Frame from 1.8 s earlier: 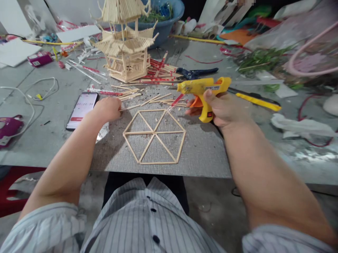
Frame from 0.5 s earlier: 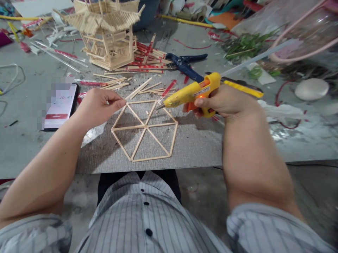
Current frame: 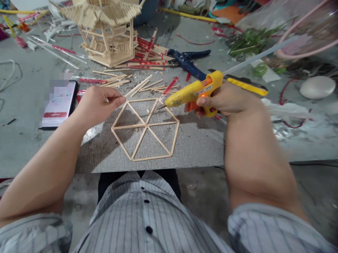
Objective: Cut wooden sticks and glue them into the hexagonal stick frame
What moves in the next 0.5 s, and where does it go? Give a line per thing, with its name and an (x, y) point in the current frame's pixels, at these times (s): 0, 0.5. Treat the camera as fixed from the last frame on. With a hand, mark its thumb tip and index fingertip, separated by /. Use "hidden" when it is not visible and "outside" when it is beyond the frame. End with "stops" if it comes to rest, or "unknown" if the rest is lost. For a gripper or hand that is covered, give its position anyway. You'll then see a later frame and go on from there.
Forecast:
yellow hot glue gun: (198, 91) (190, 97)
right hand: (188, 104)/(190, 104) (183, 112)/(185, 111)

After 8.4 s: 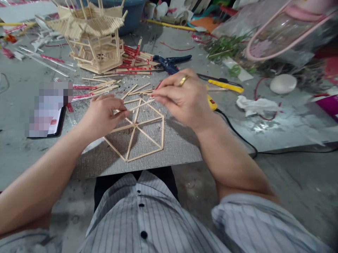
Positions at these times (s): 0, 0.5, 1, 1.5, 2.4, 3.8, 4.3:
wooden stick: (143, 105) (148, 113) (148, 122) (148, 123) (149, 123) (150, 123) (151, 121)
left hand: (129, 112)/(126, 116) (129, 116)/(126, 117) (131, 128)/(128, 127) (130, 129)/(130, 128) (126, 125)/(130, 127) stops
right hand: (157, 95)/(151, 97) (160, 111)/(158, 114) (151, 120)/(149, 124) (149, 121)/(147, 126) (151, 120)/(150, 124) (155, 120)/(155, 124) (158, 111)/(158, 117)

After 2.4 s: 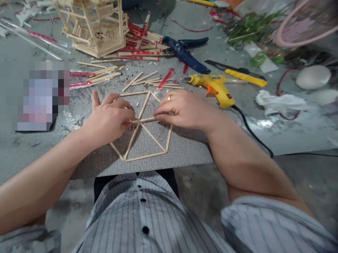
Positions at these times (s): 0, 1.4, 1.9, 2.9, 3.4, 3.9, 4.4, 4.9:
right hand: (156, 115)/(155, 119) (160, 115)/(160, 119) (166, 105)/(164, 112) (159, 114)/(159, 116) (160, 116)/(158, 117) stops

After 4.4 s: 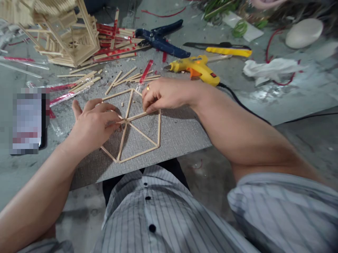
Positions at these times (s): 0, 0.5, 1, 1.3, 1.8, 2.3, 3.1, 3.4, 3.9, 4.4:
wooden stick: (143, 115) (142, 114) (142, 115) (142, 114) (143, 114) (142, 115) (141, 114) (139, 111) (140, 103) (142, 93)
hexagonal stick frame: (126, 121) (126, 121) (126, 121) (126, 121) (126, 121) (126, 121) (126, 121) (121, 117) (117, 109) (117, 94)
left hand: (116, 123)/(118, 123) (116, 123)/(119, 123) (116, 121)/(119, 124) (116, 121)/(119, 123) (116, 121)/(117, 124) (116, 121)/(116, 124) (115, 120)/(115, 123) (111, 117)/(111, 121) (109, 111)/(107, 112) (50, 78)/(52, 70)
right hand: (144, 113)/(145, 116) (145, 114)/(145, 116) (145, 113)/(144, 115) (145, 113)/(144, 115) (152, 105)/(149, 106) (148, 114)/(147, 115) (143, 104)/(141, 102) (142, 87)/(145, 92) (139, 78)/(142, 80) (145, 65)/(148, 69)

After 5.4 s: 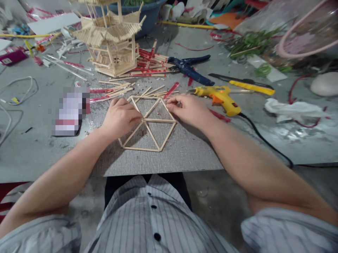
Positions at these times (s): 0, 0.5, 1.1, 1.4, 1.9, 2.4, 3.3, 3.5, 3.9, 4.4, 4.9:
yellow hot glue gun: (218, 96) (218, 96) (218, 96) (218, 96) (218, 96) (218, 96) (226, 79) (239, 54) (192, 91) (177, 108) (174, 109)
left hand: (140, 118)/(139, 119) (141, 119)/(139, 123) (142, 118)/(139, 124) (142, 118)/(138, 125) (138, 118)/(138, 124) (129, 114)/(133, 116) (119, 100)/(121, 103) (118, 98)/(120, 102) (124, 103)/(123, 104) (136, 119)/(133, 120) (137, 119)/(135, 121)
right hand: (165, 107)/(165, 107) (151, 123)/(151, 123) (150, 122)/(153, 125) (151, 122)/(153, 125) (160, 107)/(157, 93) (210, 85)/(213, 87) (232, 85)/(227, 92) (236, 69)/(233, 71) (183, 108)/(182, 104) (168, 121)/(170, 118) (166, 122)/(165, 118)

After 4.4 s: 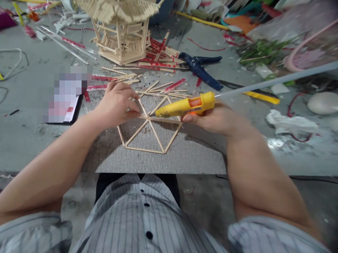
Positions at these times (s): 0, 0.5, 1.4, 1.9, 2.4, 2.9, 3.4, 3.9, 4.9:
yellow hot glue gun: (190, 105) (187, 107) (187, 107) (188, 109) (222, 78) (222, 92) (218, 94) (216, 96) (208, 93)
left hand: (139, 114)/(136, 114) (140, 114)/(137, 115) (140, 114)/(137, 116) (139, 115)/(137, 116) (125, 91)/(124, 92) (115, 90)/(115, 87) (108, 89)/(107, 88) (107, 81)/(105, 79) (115, 94)/(114, 91)
right hand: (176, 119)/(176, 116) (173, 120)/(171, 115) (174, 122)/(171, 114) (176, 124)/(177, 120) (225, 78)/(210, 89) (223, 80)/(218, 94) (215, 88)/(219, 100) (220, 89)/(227, 92) (210, 84)/(209, 87)

